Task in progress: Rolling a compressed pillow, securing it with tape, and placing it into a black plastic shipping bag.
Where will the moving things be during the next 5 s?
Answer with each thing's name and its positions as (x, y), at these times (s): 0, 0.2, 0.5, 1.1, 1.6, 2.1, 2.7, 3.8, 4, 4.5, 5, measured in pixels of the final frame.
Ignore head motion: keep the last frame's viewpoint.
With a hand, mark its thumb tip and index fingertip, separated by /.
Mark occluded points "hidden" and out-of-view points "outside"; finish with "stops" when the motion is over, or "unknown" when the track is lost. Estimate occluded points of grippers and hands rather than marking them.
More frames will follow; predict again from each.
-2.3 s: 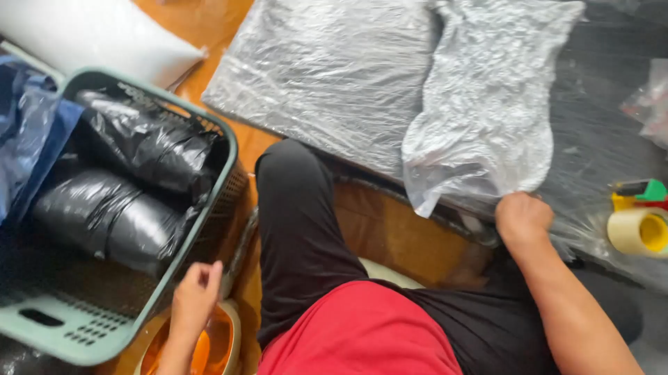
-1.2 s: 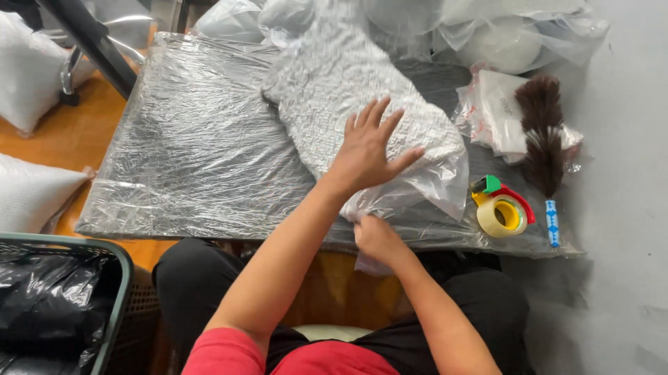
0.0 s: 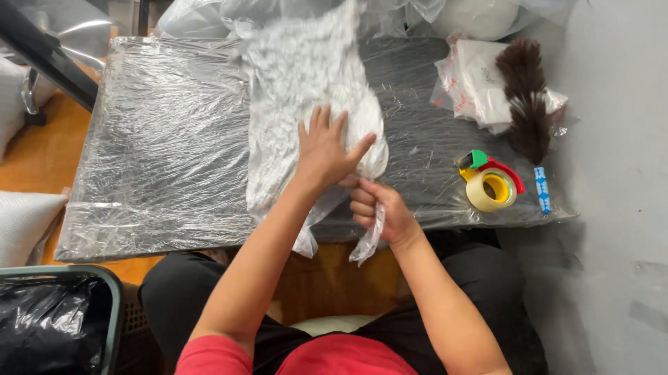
compressed white pillow in clear plastic bag: (310, 120) (315, 133) (318, 135) (320, 140) (320, 142) (318, 145) (319, 144) (318, 159) (315, 160) (316, 161) (321, 163)
red, yellow and green tape dispenser: (490, 182) (490, 182) (490, 182) (490, 182) (490, 182) (490, 182) (491, 179) (465, 215) (433, 231) (394, 243) (390, 241)
left hand: (371, 140)/(344, 116) (361, 182)/(342, 149) (366, 183)/(346, 146) (369, 238)/(365, 227) (370, 228)/(370, 225) (367, 230)/(367, 230) (367, 231)/(368, 233) (366, 233)/(369, 235) (364, 233)/(366, 235) (354, 228)/(370, 233) (368, 230)/(374, 238)
right hand: (365, 180)/(343, 178) (356, 213)/(346, 219) (368, 220)/(361, 228) (369, 226)/(376, 226) (365, 241)/(366, 227) (409, 225)/(405, 220) (491, 189)/(507, 162) (478, 224)/(479, 199) (458, 247)/(450, 212) (408, 263)/(418, 226) (404, 262)/(414, 226)

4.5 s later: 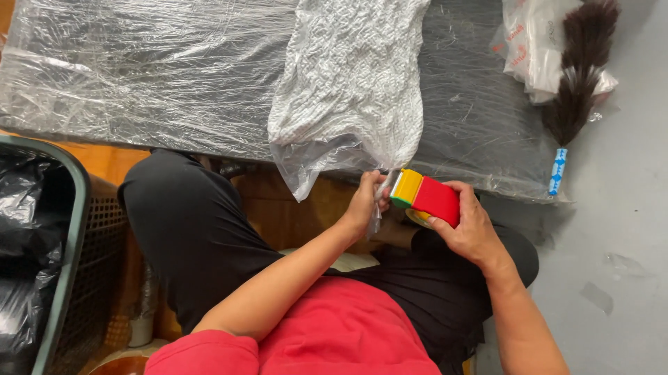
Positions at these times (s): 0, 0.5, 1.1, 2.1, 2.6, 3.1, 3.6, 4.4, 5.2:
compressed white pillow in clear plastic bag: (352, 78) (354, 82) (353, 85) (351, 91) (350, 92) (350, 92) (352, 92) (357, 91) (358, 95)
red, yellow and green tape dispenser: (425, 198) (420, 195) (423, 197) (427, 206) (436, 213) (442, 218) (434, 216) (409, 208) (410, 211)
left hand: (376, 170)/(388, 179) (387, 175)/(388, 184) (392, 174)/(390, 180) (390, 173)/(389, 179) (389, 174)/(389, 180) (389, 173)/(390, 181) (390, 173)/(389, 180) (394, 175)/(390, 183) (397, 177)/(390, 185)
right hand: (428, 220)/(446, 185) (423, 218)/(442, 184) (426, 211)/(443, 186) (425, 227)/(436, 189) (436, 235)/(447, 197) (442, 240)/(453, 202) (432, 235)/(442, 199) (405, 220)/(419, 194) (405, 223)/(419, 195)

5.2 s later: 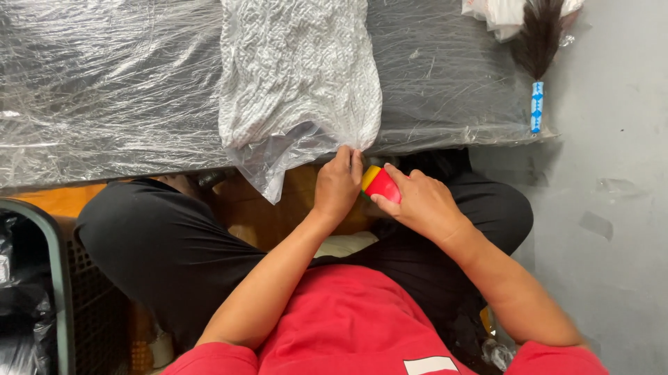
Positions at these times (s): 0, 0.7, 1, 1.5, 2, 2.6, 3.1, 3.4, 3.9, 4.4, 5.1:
compressed white pillow in clear plastic bag: (299, 76) (300, 68) (301, 55) (298, 49) (301, 47) (299, 50) (299, 51) (298, 53) (299, 56) (299, 57) (291, 58)
red, yellow and green tape dispenser: (382, 184) (460, 183) (478, 128) (469, 99) (474, 97) (473, 92) stops
left hand: (359, 154)/(354, 163) (359, 149)/(356, 158) (358, 149)/(356, 158) (352, 147)/(356, 155) (353, 146)/(361, 157) (353, 145)/(360, 155) (356, 144)/(358, 153) (353, 146)/(356, 153) (352, 146)/(351, 153) (350, 151)/(352, 161) (333, 166)/(332, 181)
right hand: (377, 199)/(388, 167) (484, 148)/(459, 147) (500, 106)/(494, 117) (485, 78)/(484, 89) (492, 81)/(482, 88) (508, 78)/(525, 65) (372, 155)/(372, 152) (375, 156)/(370, 155) (369, 159)/(365, 157) (348, 159)/(345, 155) (312, 163)/(307, 165)

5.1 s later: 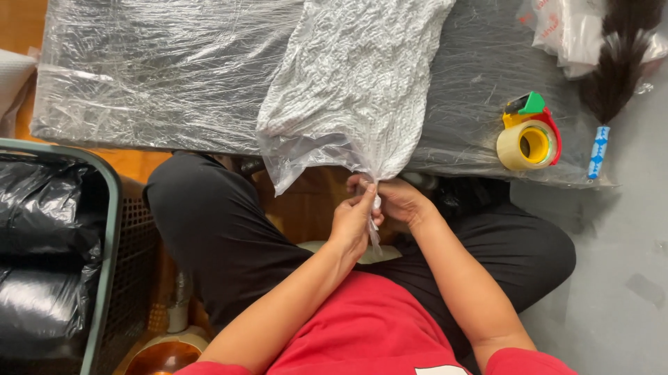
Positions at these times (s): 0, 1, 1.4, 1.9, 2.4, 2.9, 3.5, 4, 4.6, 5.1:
compressed white pillow in clear plastic bag: (355, 81) (354, 78) (352, 77) (353, 77) (353, 84) (358, 92) stops
left hand: (375, 185)/(371, 199) (371, 189)/(365, 194) (374, 189)/(370, 190) (381, 191)/(376, 195) (390, 198)/(384, 192) (392, 196)/(393, 191) (399, 200)/(393, 197) stops
right hand: (357, 179)/(351, 181) (342, 186)/(375, 187) (364, 178)/(380, 183) (371, 186)/(388, 190) (401, 191)/(404, 193) (410, 197)/(409, 196) (405, 199)/(407, 190) (411, 195)/(408, 196) (413, 185)/(407, 192) (410, 179)/(402, 196)

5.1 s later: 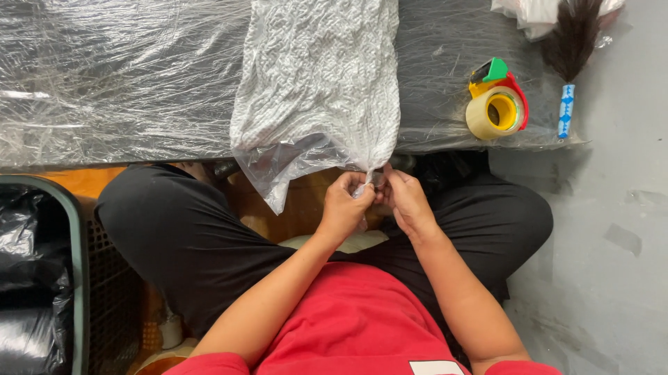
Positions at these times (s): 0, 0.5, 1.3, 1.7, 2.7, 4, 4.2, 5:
right hand: (385, 164)/(379, 182) (383, 184)/(383, 179) (381, 187)/(384, 180) (384, 178)/(381, 182) (398, 178)/(404, 180) (382, 178)/(379, 178) (379, 179)/(378, 180) (368, 179)/(363, 181)

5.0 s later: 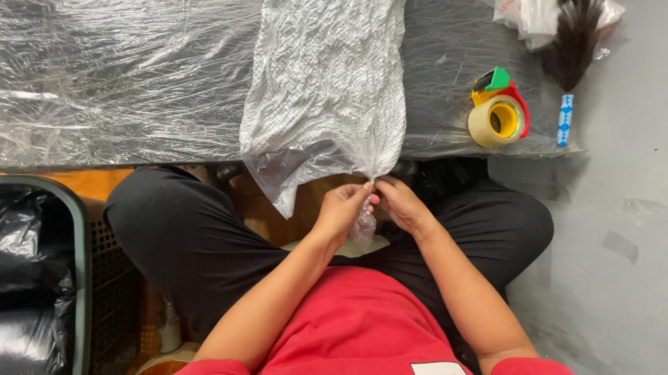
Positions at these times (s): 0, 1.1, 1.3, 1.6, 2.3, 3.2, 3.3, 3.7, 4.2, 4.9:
compressed white pillow in clear plastic bag: (328, 83) (329, 57) (332, 61) (327, 61) stops
left hand: (369, 184)/(373, 190) (365, 189)/(365, 181) (363, 189)/(359, 177) (361, 185)/(357, 175) (360, 185)/(354, 179) (358, 185)/(352, 176) (358, 185)/(353, 176) (359, 185)/(353, 178) (360, 185)/(354, 179) (360, 181)/(362, 176)
right hand: (372, 183)/(366, 185) (371, 181)/(363, 176) (366, 182)/(366, 168) (365, 182)/(366, 174) (370, 183)/(367, 166) (356, 163)/(364, 162) (355, 162)/(364, 161) (364, 173)/(362, 173) (358, 174)/(363, 176) (368, 176)/(365, 167)

